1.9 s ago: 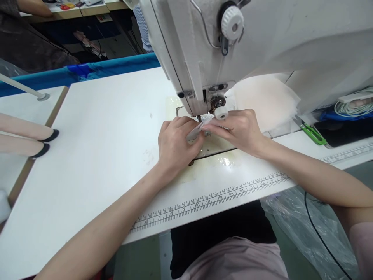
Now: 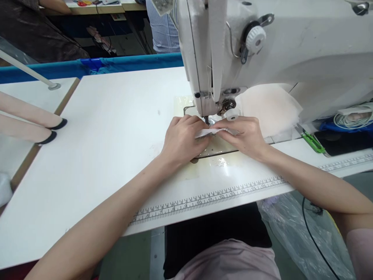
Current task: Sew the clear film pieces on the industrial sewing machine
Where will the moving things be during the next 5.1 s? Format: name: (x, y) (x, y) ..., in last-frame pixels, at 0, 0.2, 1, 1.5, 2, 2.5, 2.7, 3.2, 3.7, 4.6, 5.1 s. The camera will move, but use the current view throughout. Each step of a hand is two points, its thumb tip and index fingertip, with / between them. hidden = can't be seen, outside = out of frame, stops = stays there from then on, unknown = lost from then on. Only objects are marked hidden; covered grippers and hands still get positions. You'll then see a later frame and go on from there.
sheer translucent film piece: (206, 132) (209, 131) (210, 133) (207, 131) (213, 143) (210, 141) (210, 141) (209, 140) (208, 140) (207, 137) (206, 136)
left hand: (208, 135)/(209, 132) (208, 131)/(208, 130) (204, 131)/(206, 131) (207, 129)/(206, 130) (206, 144)/(212, 138) (203, 145)/(211, 136) (203, 145)/(210, 136) (203, 141)/(210, 133) (202, 144)/(210, 136) (204, 144)/(210, 134) (206, 151)/(209, 137)
right hand: (219, 129)/(211, 128) (219, 126)/(210, 127) (216, 123)/(210, 124) (217, 122)/(208, 122) (221, 146)/(218, 152) (220, 146)/(213, 151) (220, 146)/(213, 150) (220, 143)/(213, 146) (219, 144)/(212, 144) (218, 140)/(212, 139) (220, 139)/(212, 139)

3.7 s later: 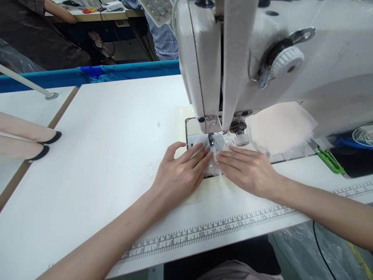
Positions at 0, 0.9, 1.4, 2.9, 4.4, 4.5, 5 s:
sheer translucent film piece: (213, 159) (212, 155) (210, 154) (209, 151) (206, 166) (205, 166) (206, 175)
left hand: (206, 164)/(215, 154) (208, 164)/(215, 152) (211, 172)/(214, 156) (207, 160)/(202, 144) (196, 166)/(204, 156) (196, 165)/(201, 164) (211, 174)/(202, 183)
right hand: (226, 163)/(217, 163) (224, 159)/(217, 156) (227, 158)/(217, 157) (231, 149)/(220, 143) (220, 173)/(216, 160) (219, 172)/(215, 161) (219, 169)/(215, 161)

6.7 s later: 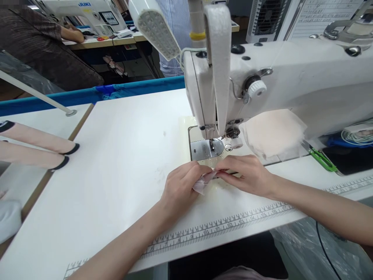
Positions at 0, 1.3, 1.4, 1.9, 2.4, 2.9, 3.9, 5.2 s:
sheer translucent film piece: (205, 180) (211, 172) (207, 168) (212, 170) (214, 168) (214, 165) (213, 163) (215, 165)
left hand: (211, 172)/(209, 175) (214, 173)/(211, 169) (213, 171)/(208, 152) (209, 176)/(220, 163) (209, 168)/(218, 156) (210, 164)/(218, 153) (210, 164)/(215, 153) (210, 175)/(218, 165)
right hand: (220, 174)/(216, 172) (220, 167)/(219, 170) (221, 162)/(219, 165) (219, 154)/(221, 157) (229, 158)/(220, 155) (228, 156)/(222, 155) (228, 156)/(222, 153) (224, 161)/(223, 166)

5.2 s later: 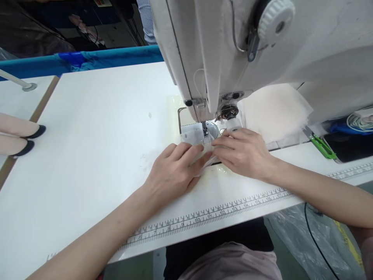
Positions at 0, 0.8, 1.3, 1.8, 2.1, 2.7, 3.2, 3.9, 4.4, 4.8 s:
sheer translucent film piece: (207, 152) (205, 147) (205, 145) (206, 141) (203, 139) (205, 138) (200, 137) (202, 139) (205, 137) (206, 136)
left hand: (202, 163)/(211, 153) (197, 155)/(210, 144) (195, 156)/(210, 145) (196, 153)/(208, 142) (198, 150)/(209, 140) (198, 149)/(208, 139) (202, 156)/(196, 135) (189, 147)/(205, 140) (201, 154)/(209, 142) (201, 154)/(209, 143)
right hand: (218, 148)/(217, 153) (220, 139)/(214, 144) (213, 147)/(211, 143) (213, 144)/(212, 140) (212, 142)/(212, 137) (212, 142)/(212, 137) (219, 142)/(206, 140) (216, 149)/(211, 146) (215, 139)/(211, 134) (214, 140)/(218, 141)

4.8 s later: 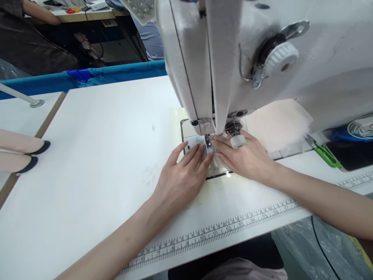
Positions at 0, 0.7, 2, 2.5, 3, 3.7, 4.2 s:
sheer translucent film piece: (209, 148) (211, 149) (208, 149) (206, 150) (204, 147) (205, 179) (92, 225)
left hand: (205, 166)/(213, 154) (202, 167)/(212, 151) (201, 164)/(209, 150) (201, 159)/(206, 143) (200, 156)/(202, 137) (206, 177)/(208, 174) (120, 189)/(130, 181)
right hand: (218, 151)/(221, 152) (229, 154)/(216, 158) (226, 154)/(217, 156) (224, 150)/(214, 150) (227, 148)/(213, 146) (224, 182)/(213, 168) (174, 188)/(169, 188)

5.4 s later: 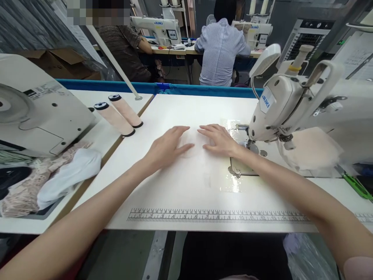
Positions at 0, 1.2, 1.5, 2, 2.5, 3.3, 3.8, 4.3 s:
sheer translucent film piece: (196, 148) (187, 137) stops
sheer translucent film piece: hidden (308, 143) (308, 143) (314, 142) (344, 184) (294, 203) (270, 192) (257, 174)
left hand: (191, 142)/(189, 128) (240, 173)/(251, 151) (303, 184)/(303, 169) (310, 169)/(309, 160) (312, 168)/(314, 154) (276, 185)/(264, 174) (263, 172)/(255, 170) (251, 163)/(248, 164)
right hand: (205, 145)/(197, 132) (332, 162)/(315, 149) (330, 153)/(317, 150) (326, 151)/(317, 148) (329, 205)/(352, 210) (275, 176)/(272, 180) (266, 170)/(266, 172) (260, 164)/(258, 161)

